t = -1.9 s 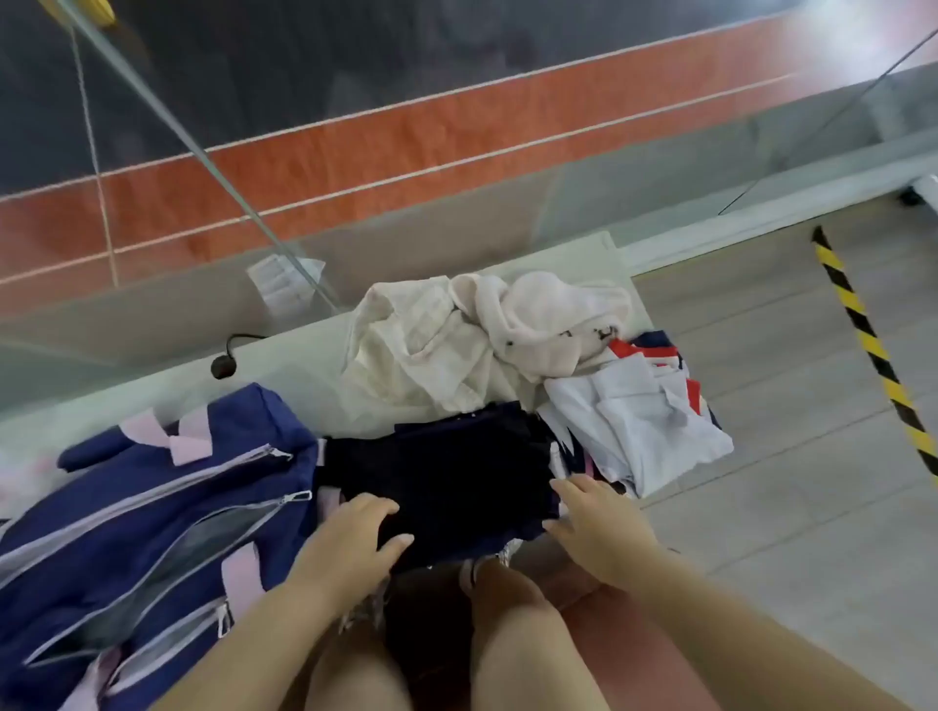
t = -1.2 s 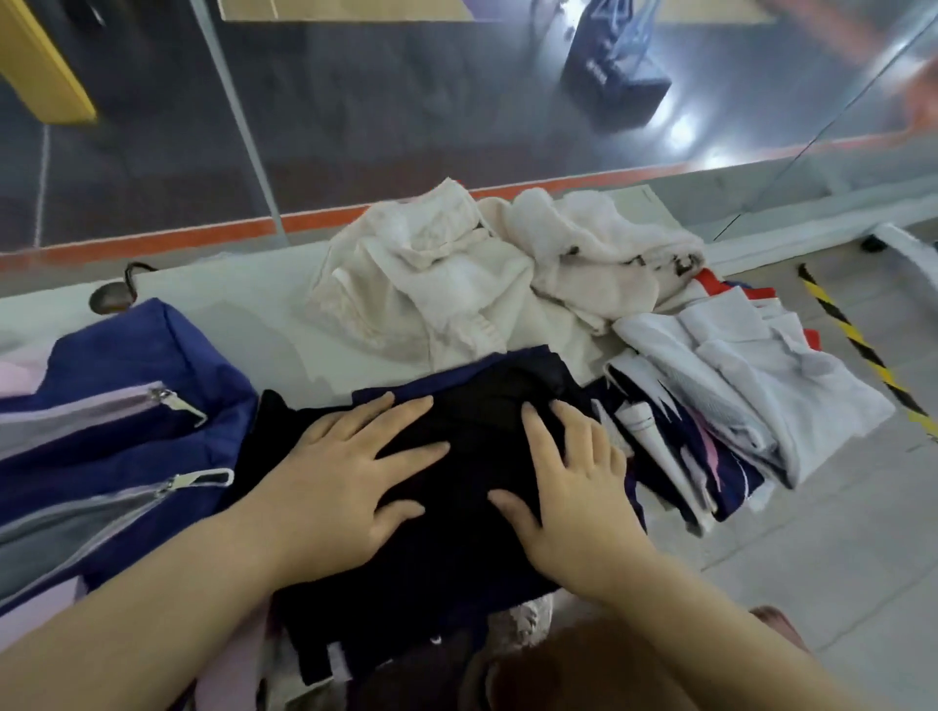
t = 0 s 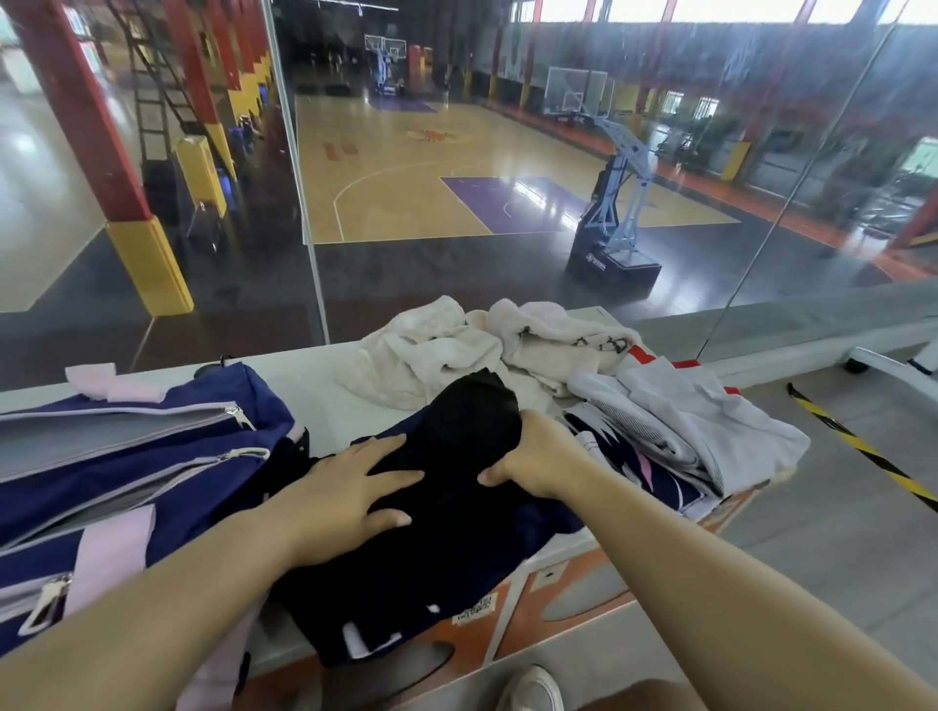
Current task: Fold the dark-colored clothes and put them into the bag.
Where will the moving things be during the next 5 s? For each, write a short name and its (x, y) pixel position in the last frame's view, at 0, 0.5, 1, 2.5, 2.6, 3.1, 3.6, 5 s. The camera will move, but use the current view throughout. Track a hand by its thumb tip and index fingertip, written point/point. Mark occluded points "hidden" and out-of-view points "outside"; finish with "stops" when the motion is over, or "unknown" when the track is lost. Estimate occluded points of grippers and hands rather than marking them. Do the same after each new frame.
black and navy clothes: (432, 513) (443, 496) (433, 526) (456, 481) (454, 478) (405, 470) (166, 401) (78, 530)
blue duffel bag with pink straps: (125, 491) (125, 491) (125, 491) (125, 491) (125, 491) (125, 491) outside (82, 628)
left hand: (412, 522)/(427, 467) (432, 492)/(414, 388) (440, 499)/(488, 402) (436, 504)/(448, 433) (444, 514)/(450, 433) (338, 507)/(344, 425) outside outside
right hand: (475, 480)/(498, 445) (514, 467)/(494, 428) (509, 529)/(477, 461) (463, 554)/(471, 417) (466, 536)/(469, 423) (450, 489)/(452, 425) (228, 450)/(276, 370) (217, 507)/(140, 416)

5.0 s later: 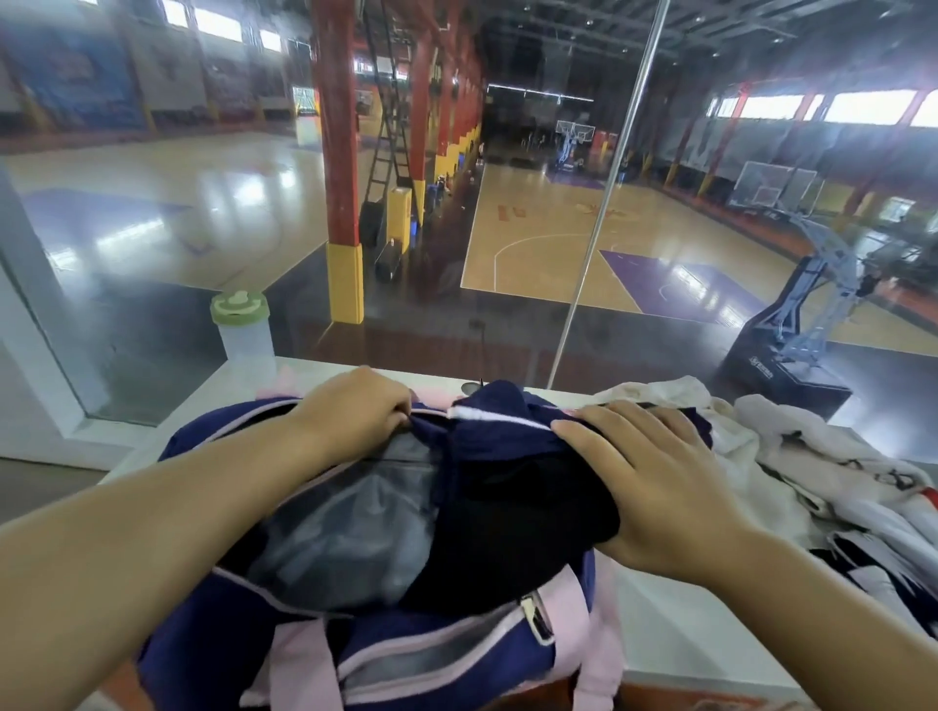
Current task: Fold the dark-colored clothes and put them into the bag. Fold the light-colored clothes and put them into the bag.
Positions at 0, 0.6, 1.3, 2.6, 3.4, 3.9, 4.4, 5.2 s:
black and navy clothes: (513, 495) (369, 555) (422, 455) (436, 465) (428, 496) stops
white clothes with navy, red and pink trim: (887, 557) (887, 557) (887, 557) (887, 557) (887, 557) outside outside outside
blue duffel bag with pink straps: (374, 564) (365, 534) (395, 544) (389, 529) (552, 465) stops
left hand: (411, 413)/(407, 418) (418, 330)/(416, 334) (412, 587)/(391, 562) (368, 530)/(386, 529) (784, 603)/(773, 603) (907, 630)/(911, 590) (931, 675)/outside outside
right hand: (583, 513)/(559, 424) (437, 559)/(423, 469) (447, 482)/(494, 411) (504, 518)/(465, 446) (897, 637)/(865, 581) outside outside outside

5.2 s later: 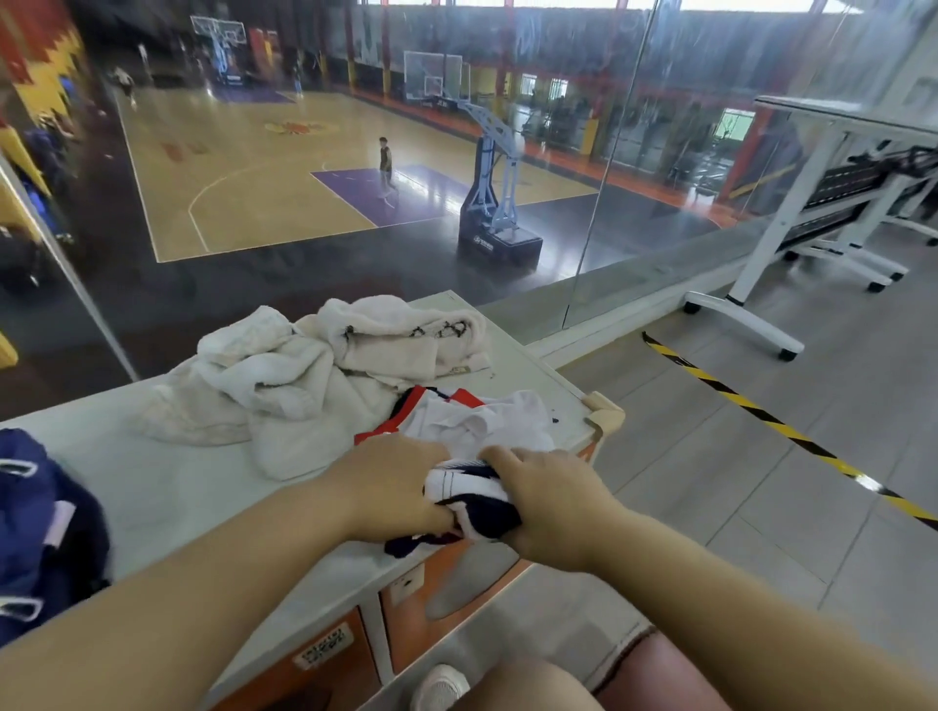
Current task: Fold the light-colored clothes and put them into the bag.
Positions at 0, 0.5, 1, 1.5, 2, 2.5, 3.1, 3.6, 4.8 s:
white clothes with navy, red and pink trim: (466, 462) (439, 466) (442, 448) (442, 470) (433, 512) (221, 544) outside outside outside
blue duffel bag with pink straps: (44, 535) (44, 535) (44, 535) (44, 535) (44, 535) outside outside outside outside
left hand: (460, 512)/(452, 483) (439, 469)/(456, 442) (446, 447)/(455, 429) (439, 494)/(434, 470) (428, 560)/(420, 459) outside unknown
right hand: (480, 522)/(472, 460) (455, 473)/(454, 411) (447, 456)/(452, 406) (453, 499)/(461, 463) (460, 562)/(469, 471) (302, 558)/(282, 442) outside outside outside

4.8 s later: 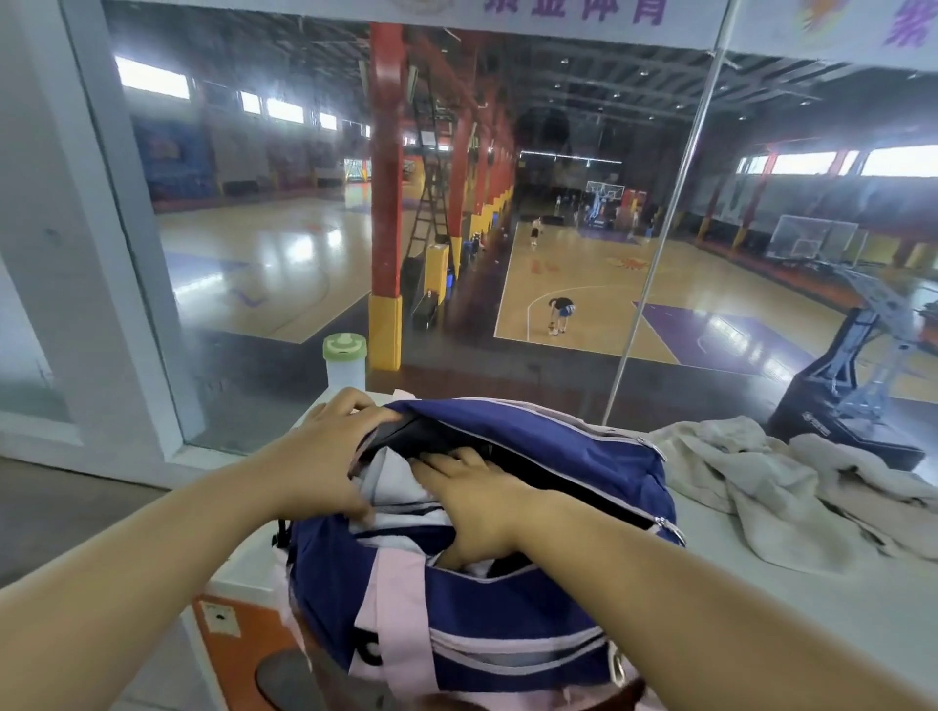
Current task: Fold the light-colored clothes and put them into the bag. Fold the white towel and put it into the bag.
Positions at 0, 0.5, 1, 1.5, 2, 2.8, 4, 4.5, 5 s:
white clothes with navy, red and pink trim: (403, 501) (465, 501) stops
white towel: (747, 484) (747, 484) (747, 484) (768, 492) (781, 518) (847, 579) (829, 649) (861, 600) (916, 533)
blue duffel bag with pink straps: (476, 564) (645, 535) stops
left hand: (382, 516)/(407, 414) (538, 514)/(536, 493) (778, 531)/(765, 517) (782, 473)/(745, 460) (764, 493)/(745, 478) (836, 560)/(788, 543) (754, 539)/(741, 516) (750, 433)/(750, 422) (787, 340)/(787, 310)
right hand: (433, 559)/(409, 455) (611, 532)/(577, 485) (913, 565)/(884, 531) (820, 486)/(802, 453) (836, 493)/(816, 492) outside/(916, 528) (914, 575)/(927, 575) outside outside

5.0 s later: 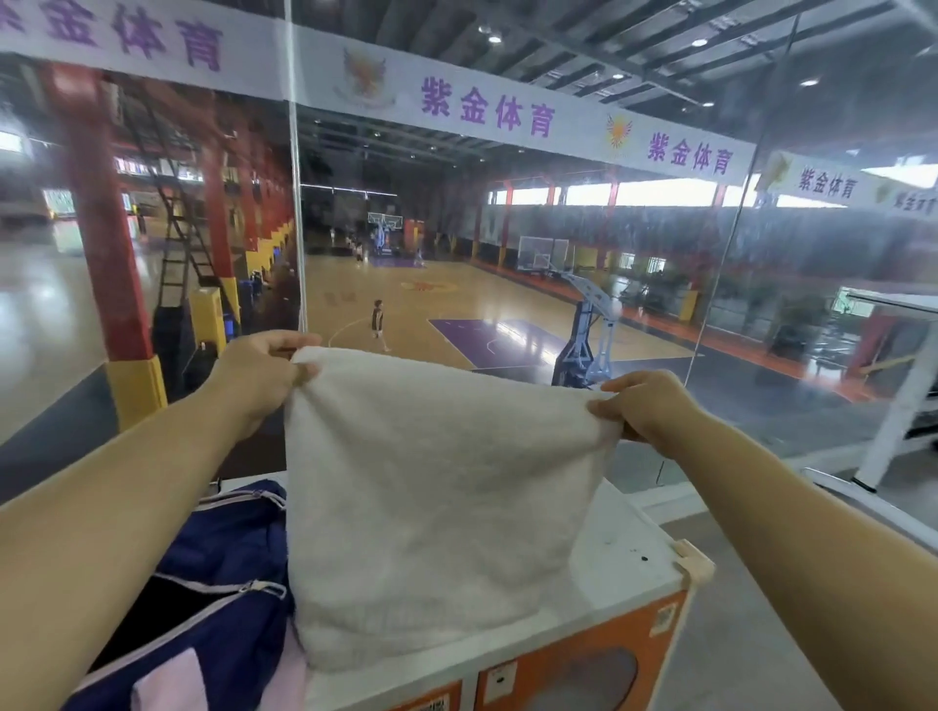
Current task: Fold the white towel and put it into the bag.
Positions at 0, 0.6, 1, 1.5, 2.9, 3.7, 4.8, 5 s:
white towel: (440, 506) (424, 529) (434, 502) (479, 494) (467, 555) (466, 633) (462, 576) (455, 573)
left hand: (314, 366)/(320, 338) (279, 403)/(292, 386) (287, 354)/(284, 339) (301, 350)/(316, 337) (313, 364)/(308, 368) (317, 624)/(312, 622) (386, 506)/(380, 496) (406, 546)/(420, 524)
right hand: (588, 404)/(594, 397) (582, 429)/(592, 410) (596, 358)/(600, 354) (658, 327)/(652, 300) (636, 376)/(646, 381) (643, 595)/(646, 592) (550, 510)/(559, 495) (513, 550)/(519, 544)

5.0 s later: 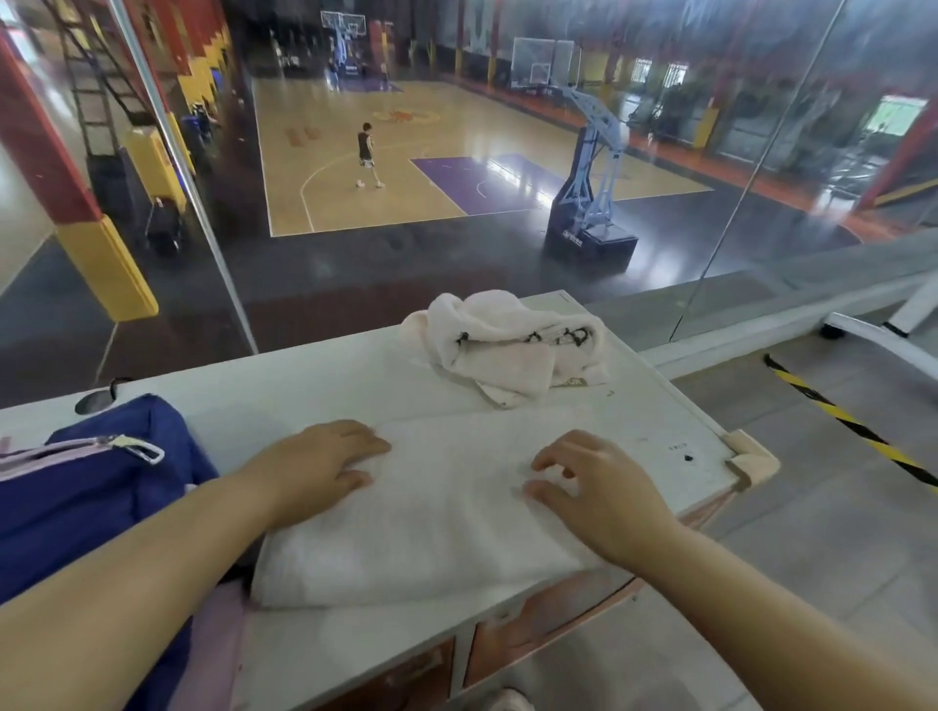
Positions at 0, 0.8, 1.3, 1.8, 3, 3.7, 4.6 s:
white towel: (440, 510) (446, 559) (456, 588) (506, 553) (461, 506) (462, 518) (456, 538)
left hand: (373, 468)/(392, 434) (353, 586)/(360, 513) outside/(344, 647) (411, 536)/(425, 500) (400, 470)/(391, 461) (421, 590)/(433, 515) (422, 515)/(388, 512)
right hand: (522, 479)/(529, 464) outside/(379, 659) (473, 647)/(439, 620) (596, 513)/(577, 500) (536, 457)/(547, 477) (506, 605)/(501, 542) (494, 510)/(531, 499)

